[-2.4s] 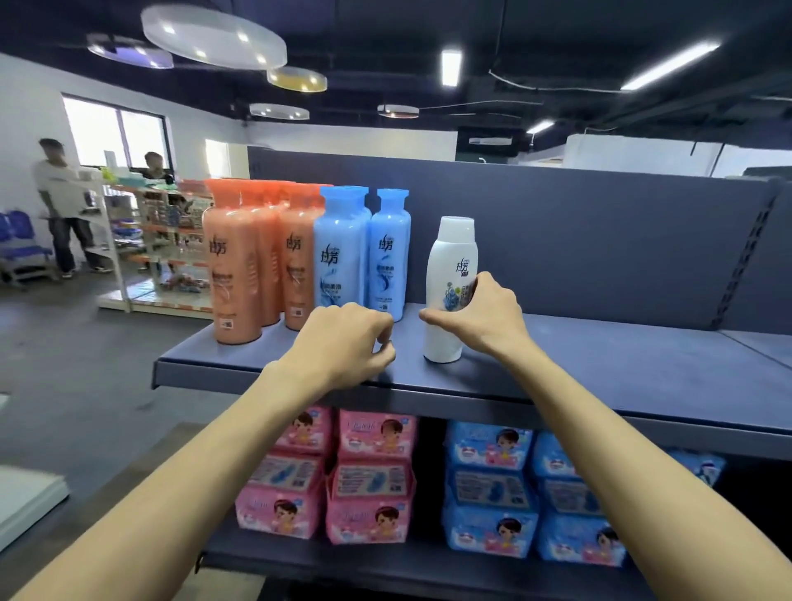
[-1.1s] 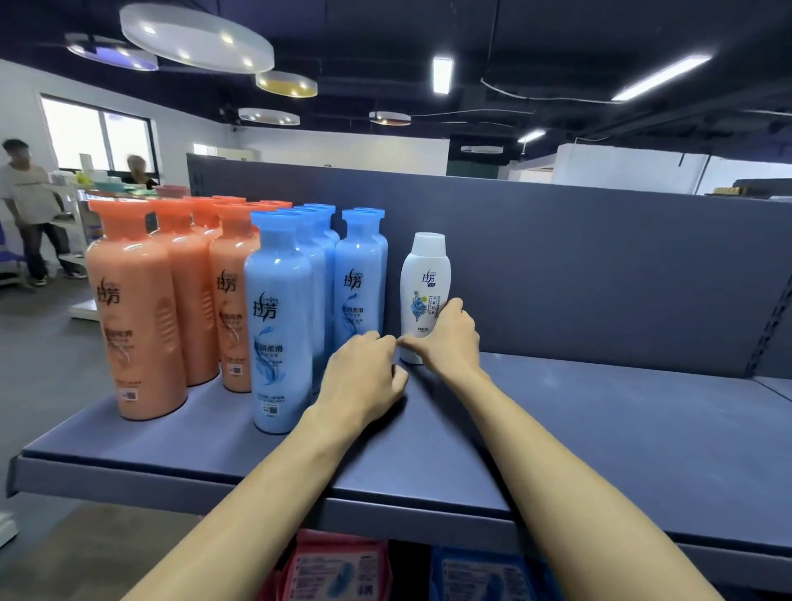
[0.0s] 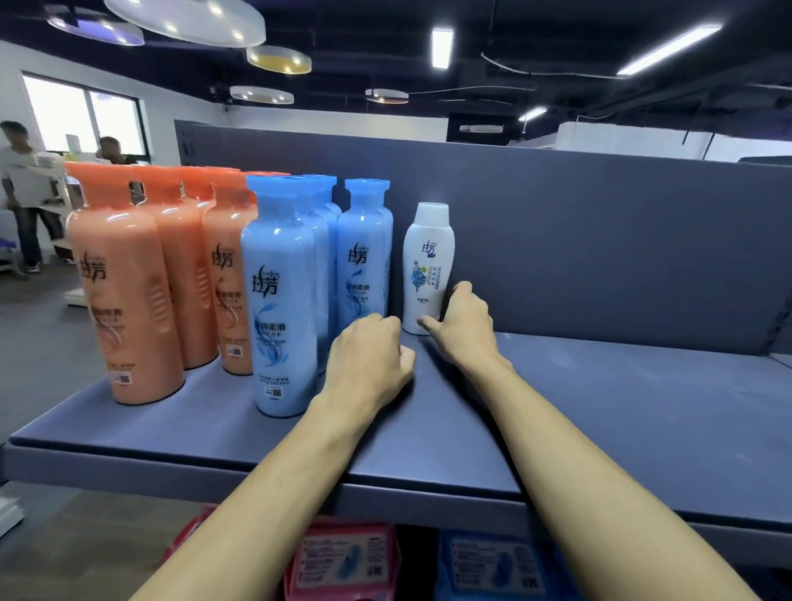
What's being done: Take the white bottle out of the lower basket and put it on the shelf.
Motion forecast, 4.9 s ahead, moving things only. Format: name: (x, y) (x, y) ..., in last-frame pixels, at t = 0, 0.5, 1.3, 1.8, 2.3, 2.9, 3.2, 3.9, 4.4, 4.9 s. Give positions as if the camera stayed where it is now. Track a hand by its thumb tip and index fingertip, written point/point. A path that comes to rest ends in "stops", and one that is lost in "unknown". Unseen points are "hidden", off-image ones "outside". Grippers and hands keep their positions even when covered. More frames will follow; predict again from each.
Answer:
blue shampoo bottle: hidden hidden outside outside outside outside outside outside outside (447, 438)
left hand: (396, 340)/(384, 344) (453, 363)/(436, 357) (581, 506)/(549, 477) outside outside outside outside outside outside (365, 466)/(336, 462)
right hand: (421, 319)/(449, 304) (498, 368)/(511, 329) (583, 508)/(582, 452) outside outside outside outside outside outside (449, 361)/(466, 346)

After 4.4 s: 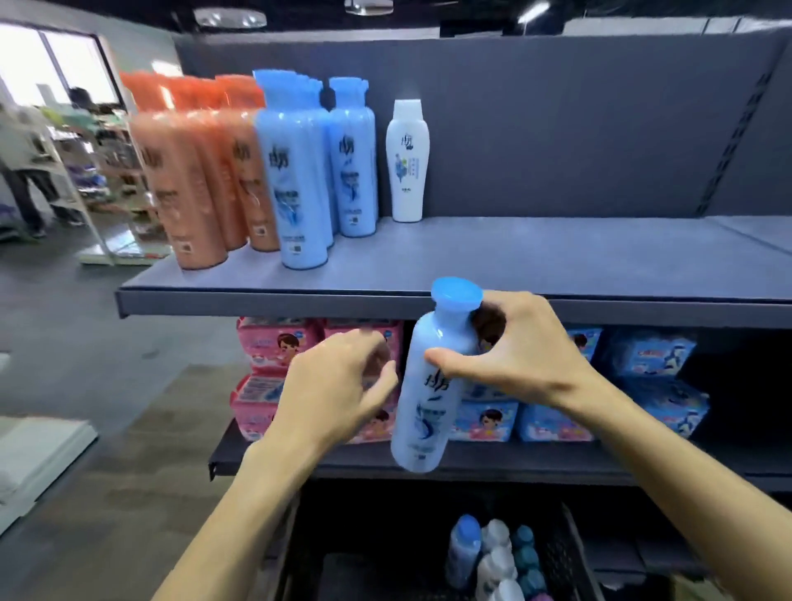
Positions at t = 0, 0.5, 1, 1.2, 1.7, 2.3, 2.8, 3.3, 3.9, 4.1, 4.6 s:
blue shampoo bottle: (434, 375) (401, 211) (383, 175) (378, 184) (374, 186) (353, 172) (350, 168) (350, 179) stops
left hand: (393, 366)/(381, 366) (358, 249)/(341, 252) (357, 196)/(335, 202) (349, 209)/(329, 214) (326, 242)/(313, 245) (326, 232)/(314, 236) (335, 237)/(323, 239) (378, 241)/(365, 240) (462, 454)/(449, 446) (451, 498)/(439, 494) (438, 542)/(430, 541)
right hand: (436, 355)/(445, 340) (391, 144)/(405, 147) (363, 113)/(395, 128) (360, 124)/(387, 138) (373, 266)/(390, 232) (351, 240)/(371, 222) (350, 234)/(374, 225) (413, 244)/(423, 215) (485, 446)/(487, 419) (492, 494)/(497, 471) (468, 545)/(476, 521)

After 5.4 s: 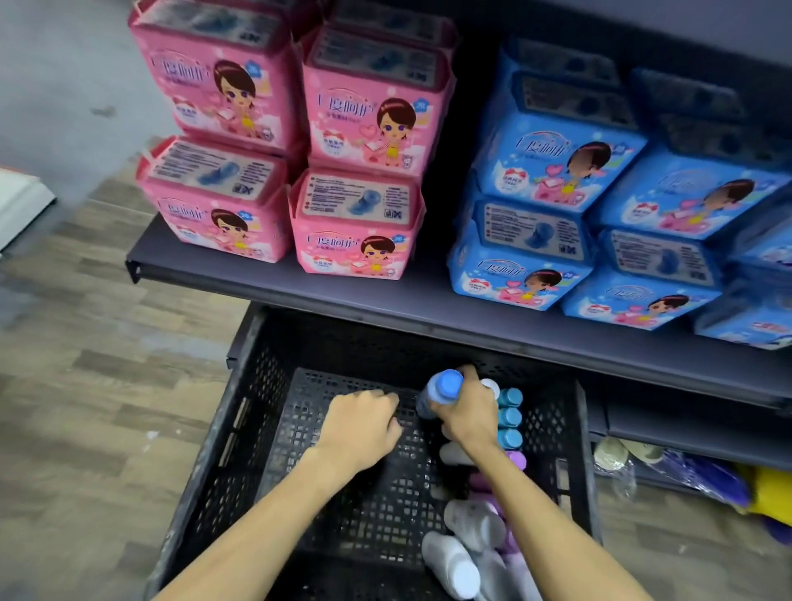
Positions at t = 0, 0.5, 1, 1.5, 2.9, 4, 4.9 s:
blue shampoo bottle: (439, 393) (472, 396) (581, 343) hidden outside outside outside
left hand: (398, 413)/(388, 414) (419, 399)/(408, 394) (492, 321)/(475, 305) unknown
right hand: (431, 400)/(454, 381) (463, 407)/(484, 367) (545, 332)/(590, 262) unknown

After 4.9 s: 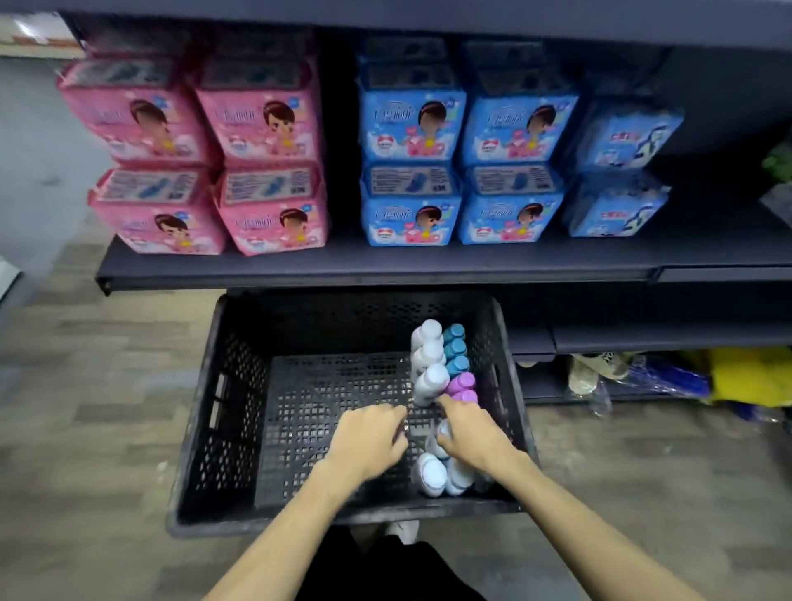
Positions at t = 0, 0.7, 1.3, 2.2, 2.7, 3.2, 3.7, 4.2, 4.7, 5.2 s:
white shampoo bottle: (429, 384) (422, 389) (408, 265) outside outside outside outside outside outside outside
left hand: (405, 431)/(399, 423) (394, 415)/(393, 396) (379, 299)/(373, 282) outside outside outside outside outside outside outside
right hand: (440, 434)/(440, 407) (430, 398)/(430, 382) (406, 264)/(413, 235) outside outside outside outside outside outside outside

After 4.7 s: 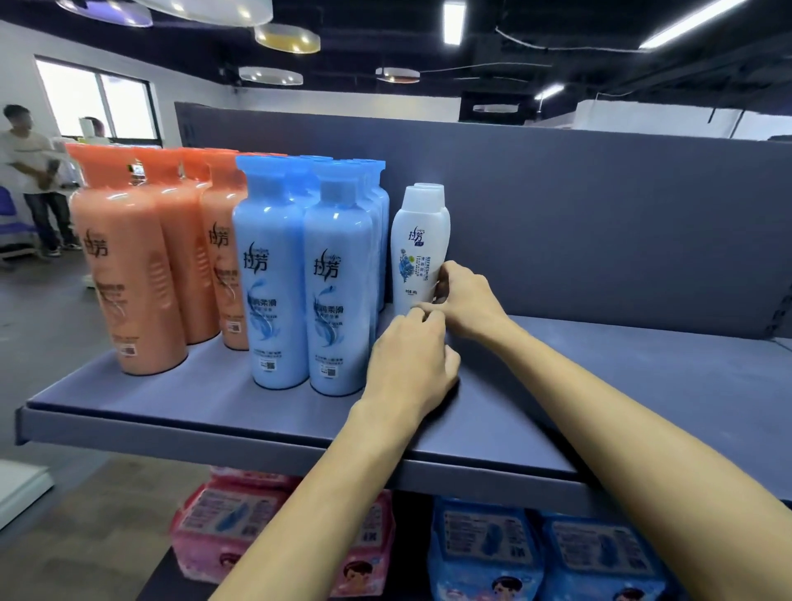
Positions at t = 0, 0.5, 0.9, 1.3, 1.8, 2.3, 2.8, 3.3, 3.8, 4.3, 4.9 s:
left hand: (444, 336)/(435, 330) (445, 339)/(434, 335) (445, 335)/(434, 330) (445, 341)/(435, 335) (499, 385)/(473, 365) outside outside outside outside outside (466, 530)/(455, 523)
right hand: (417, 308)/(430, 288) (415, 309)/(431, 292) (410, 302)/(431, 285) (422, 316)/(439, 303) (546, 403)/(537, 352) outside outside outside outside outside (564, 540)/(570, 476)

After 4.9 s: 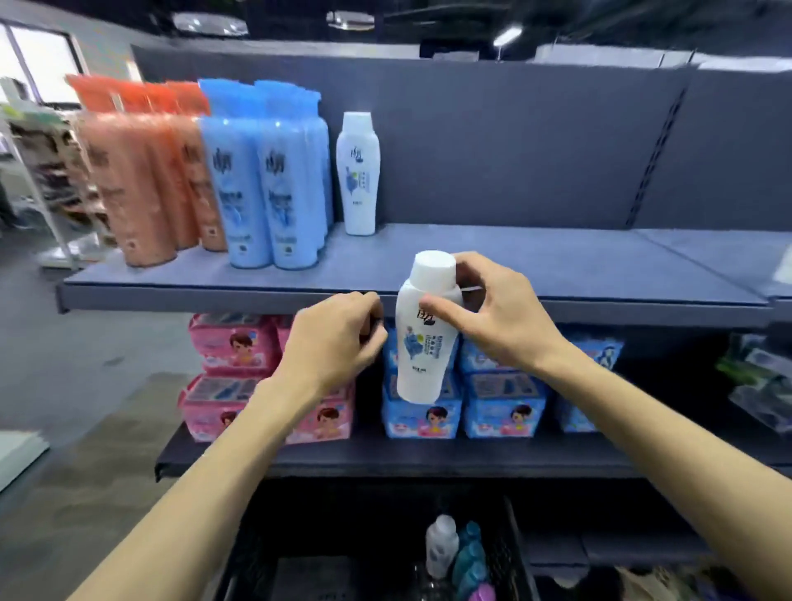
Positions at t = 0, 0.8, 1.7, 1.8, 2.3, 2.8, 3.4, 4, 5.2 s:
white shampoo bottle: (427, 327) (393, 197) (377, 189) (367, 186) (351, 177) (350, 176) (345, 181) hidden hidden
left hand: (380, 325)/(373, 322) (359, 228)/(348, 226) (351, 243)/(342, 243) (351, 243)/(345, 245) (358, 245)/(357, 245) (360, 250)/(357, 249) (397, 371)/(403, 365) (410, 507)/(412, 498) (400, 541)/(399, 535)
right hand: (425, 302)/(434, 276) (389, 154)/(402, 146) (372, 254)/(391, 231) (365, 249)/(385, 228) (355, 236)/(374, 224) (359, 240)/(381, 220) (415, 361)/(419, 333) (453, 525)/(461, 502) (438, 554)/(447, 535)

